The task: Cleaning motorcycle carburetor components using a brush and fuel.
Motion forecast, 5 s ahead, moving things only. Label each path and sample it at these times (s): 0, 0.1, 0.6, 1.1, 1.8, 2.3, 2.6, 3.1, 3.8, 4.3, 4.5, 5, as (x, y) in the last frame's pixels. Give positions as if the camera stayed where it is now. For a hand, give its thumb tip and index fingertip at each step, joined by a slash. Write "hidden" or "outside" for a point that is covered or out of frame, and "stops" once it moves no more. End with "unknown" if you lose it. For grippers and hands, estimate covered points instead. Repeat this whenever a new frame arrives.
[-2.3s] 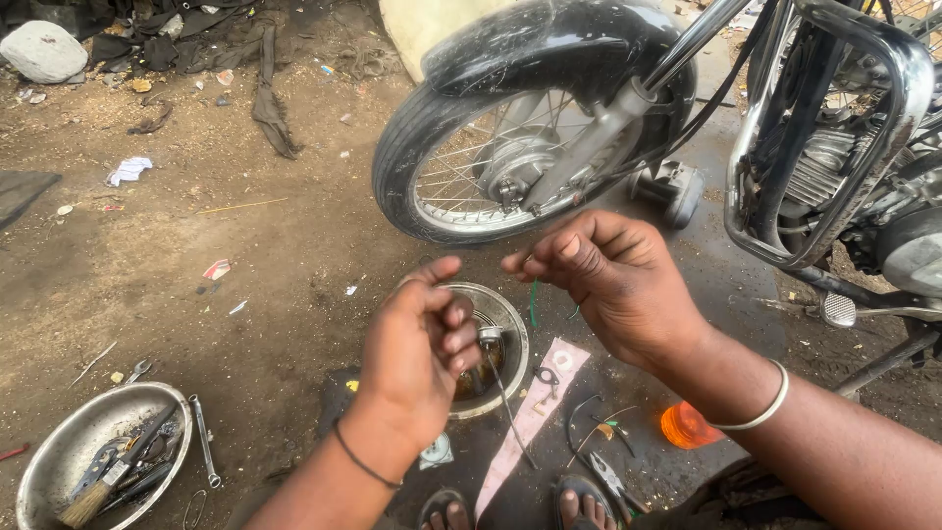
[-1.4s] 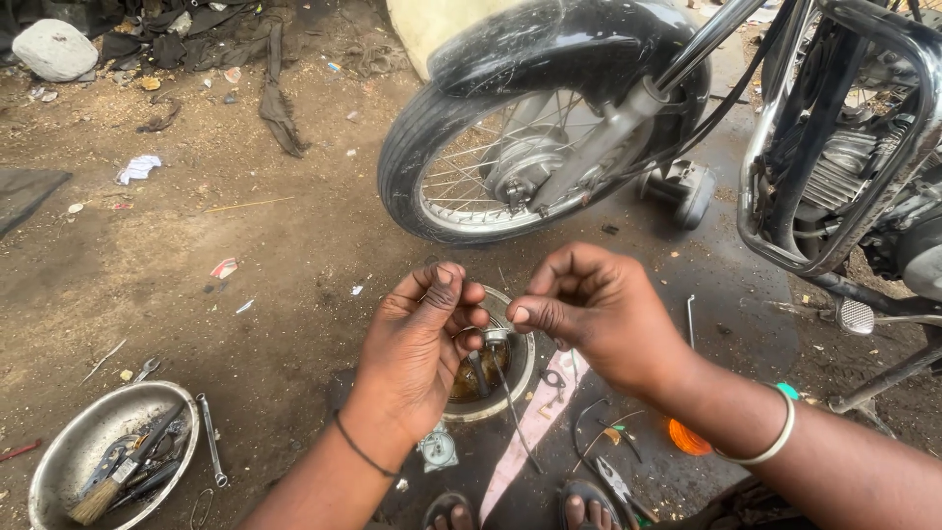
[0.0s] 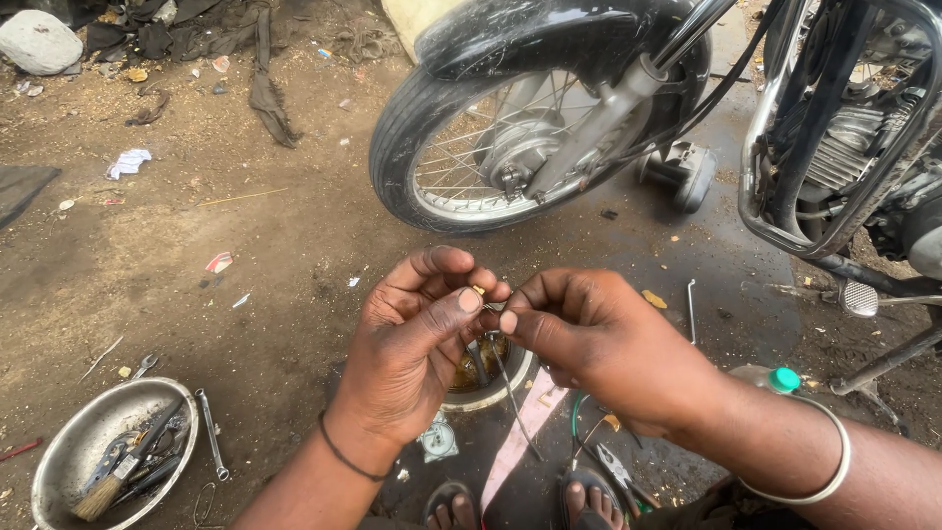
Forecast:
thin wire with green insulation: (497, 306) (499, 307) (504, 306) (503, 306) (504, 296) (533, 346) (551, 378) (549, 372) (498, 321) (517, 331) hidden hidden
small brass carburetor jet: (478, 290) (479, 292) (488, 296) (490, 298) (492, 293) (501, 293) (501, 292) (502, 292) hidden hidden hidden hidden
left hand: (468, 295)/(468, 263) (468, 296)/(469, 266) (473, 302)/(476, 269) (477, 304)/(479, 271) (476, 301)/(474, 271) (496, 306)/(486, 234) (499, 302)/(495, 239) (492, 296)/(489, 289) (474, 301)/(475, 299) (473, 306)/(485, 316) (481, 315)/(493, 323) (478, 318)/(489, 325)
right hand: (506, 320)/(505, 335) (511, 317)/(512, 336) (515, 317)/(520, 338) (514, 316)/(519, 334) (517, 303)/(514, 314) (518, 293)/(513, 302) (524, 287)/(507, 290) (523, 298)/(514, 298) (510, 336)/(508, 320) (508, 350)/(511, 326) (511, 351)/(511, 332) (511, 352)/(509, 336)

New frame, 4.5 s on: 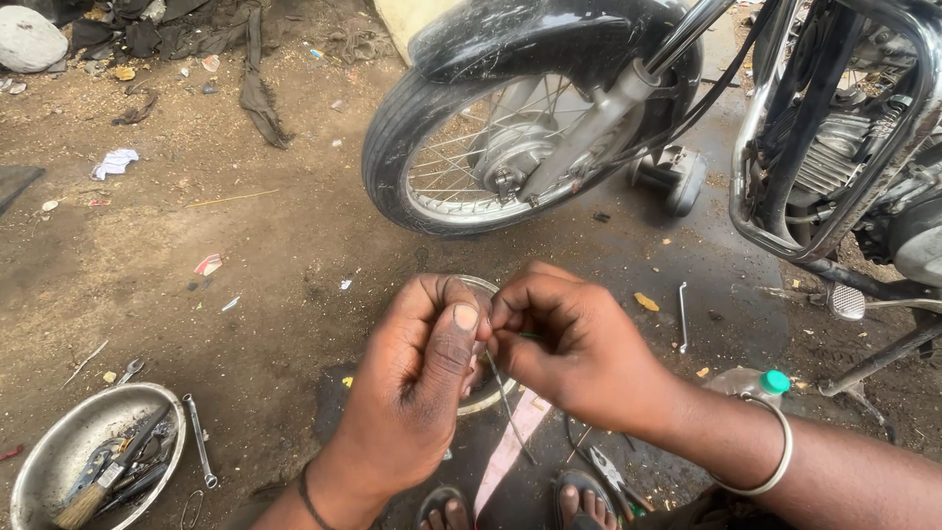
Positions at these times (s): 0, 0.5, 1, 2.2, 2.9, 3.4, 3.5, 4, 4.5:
thin wire with green insulation: hidden hidden hidden (524, 336) (522, 337) (516, 335) (516, 335) (488, 334) (483, 335)
left hand: (468, 316)/(481, 324) (465, 318)/(477, 325) (464, 321)/(476, 326) (460, 325)/(473, 336) (451, 322)/(466, 326) (449, 320)/(463, 329) stops

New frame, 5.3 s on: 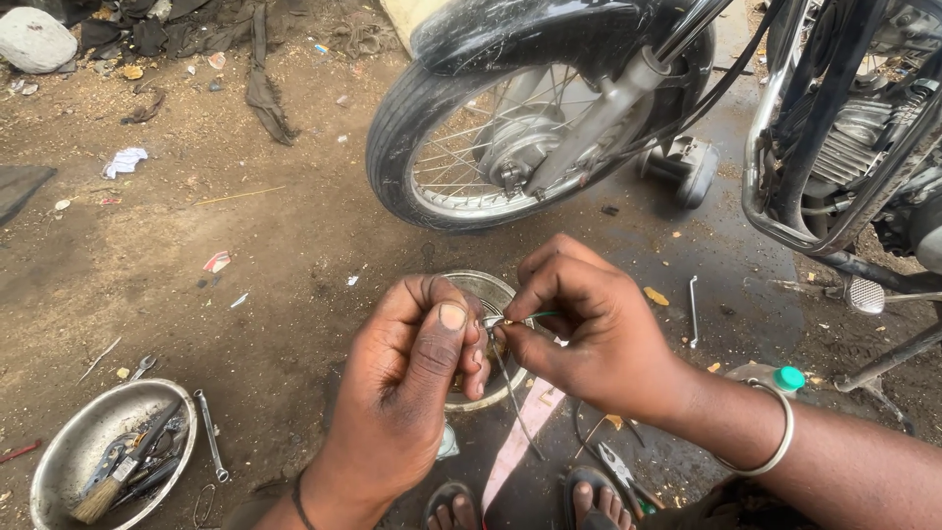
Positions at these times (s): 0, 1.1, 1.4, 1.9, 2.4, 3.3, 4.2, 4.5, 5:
thin wire with green insulation: (530, 317) (501, 322) hidden hidden hidden (515, 300) (481, 270) (498, 280) (486, 279)
small brass carburetor jet: (508, 322) (520, 313) (470, 311) (362, 306) (372, 340) hidden hidden hidden hidden
left hand: (452, 313)/(470, 321) (549, 361)/(511, 315) (506, 330)/(503, 317) (346, 315)/(368, 313) (344, 340)/(377, 352) (513, 317)/(505, 298) (475, 305)/(471, 303) (488, 315)/(482, 317) (476, 313)/(469, 314)
right hand: (512, 338)/(518, 318) (521, 333)/(525, 305) (513, 335)/(513, 308) (569, 262)/(563, 245) (558, 268)/(550, 251) (504, 260)/(488, 245) (528, 265)/(519, 249) (514, 276)/(508, 265) (543, 247)/(531, 236)

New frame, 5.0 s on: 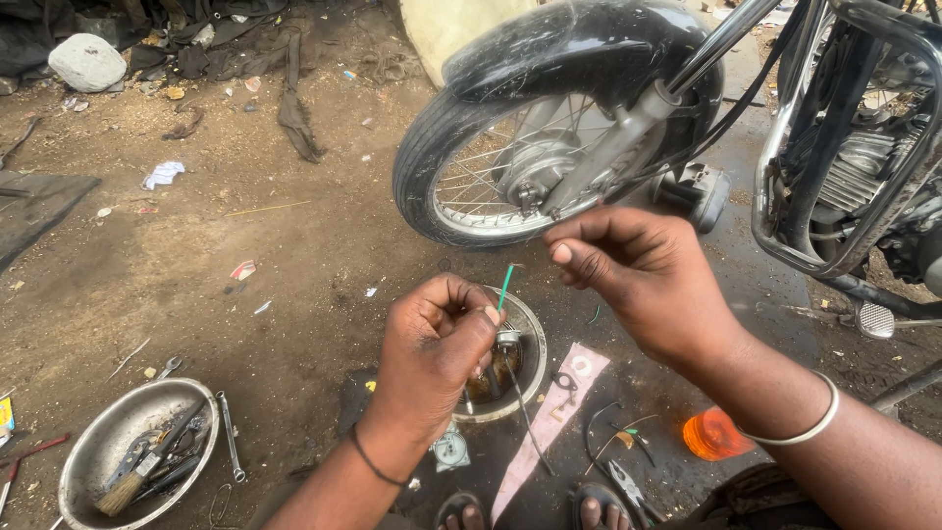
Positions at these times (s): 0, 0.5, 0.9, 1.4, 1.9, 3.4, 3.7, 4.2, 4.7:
thin wire with green insulation: (506, 284) (510, 291) (518, 301) (503, 294) (501, 311) (524, 348) (487, 340) (504, 340) (516, 342)
left hand: (495, 316)/(489, 317) (497, 320)/(493, 320) (505, 326)/(500, 331) (466, 302)/(464, 307) (454, 304)/(463, 304) (532, 362)/(531, 361) (487, 309)/(480, 313) (502, 307)/(503, 310) (520, 307)/(512, 311)
right hand: (560, 256)/(550, 246) (550, 266)/(527, 269) (548, 277)/(538, 278) (540, 292)/(532, 290) (533, 308)/(526, 311) (545, 278)/(535, 260) (572, 270)/(566, 247) (536, 324)/(521, 309) (544, 286)/(537, 275)

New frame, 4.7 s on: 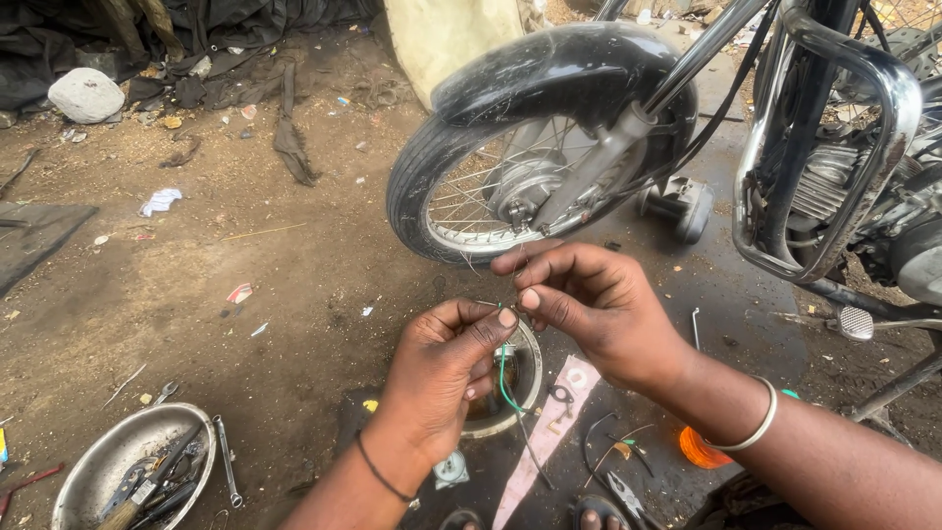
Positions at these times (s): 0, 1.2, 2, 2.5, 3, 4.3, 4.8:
thin wire with green insulation: (503, 353) (514, 360) (496, 309) (481, 318) (469, 306) (490, 301) (490, 285)
left hand: (507, 319)/(500, 323) (514, 314)/(513, 310) (482, 343)/(494, 282) (463, 321)/(470, 310) (439, 291)/(437, 285) (413, 286)/(413, 283) (328, 256)/(404, 287)
right hand: (529, 298)/(522, 288) (512, 284)/(519, 222) (508, 322)/(506, 234) (488, 337)/(471, 305) (495, 336)/(504, 329) (515, 325)/(530, 308) (521, 307)/(525, 298)

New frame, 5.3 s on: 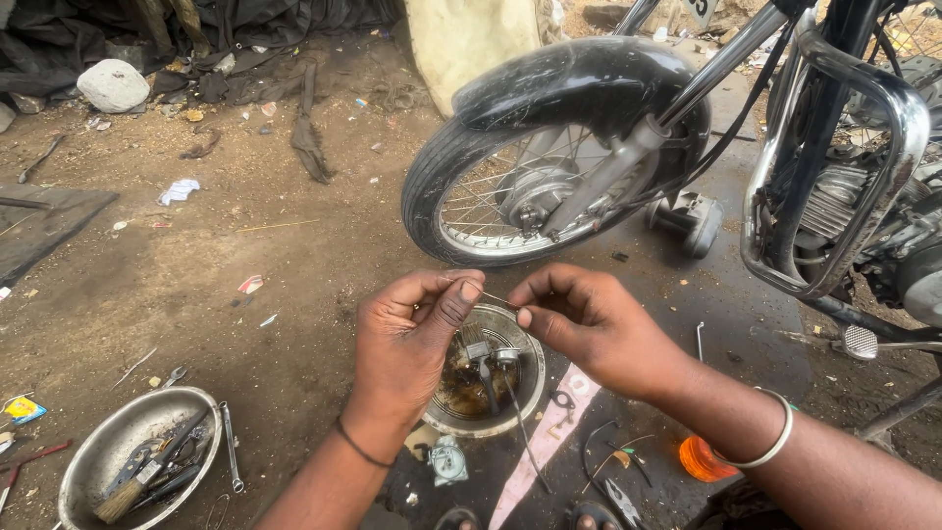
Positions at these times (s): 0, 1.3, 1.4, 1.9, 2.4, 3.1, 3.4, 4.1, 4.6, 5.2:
thin wire with green insulation: (503, 302) (502, 304) (503, 304) (497, 296) (501, 296) (505, 292) (505, 288) (516, 296) (501, 291) (516, 286)
left hand: (471, 293)/(474, 279) (459, 282)/(460, 280) (460, 282)/(461, 281) (453, 277)/(454, 277) (459, 275)/(460, 274) (460, 268)/(456, 270) (457, 267)/(456, 268) (456, 267)/(455, 269) (452, 266)/(451, 266) (445, 267)/(470, 278)
right hand: (524, 320)/(518, 310) (529, 326)/(545, 314) (533, 328)/(551, 315) (532, 314)/(524, 306) (538, 325)/(554, 311) (534, 313)/(553, 301) (532, 310)/(527, 288) (526, 320)/(549, 298) (531, 314)/(550, 307) (537, 306)/(533, 285)

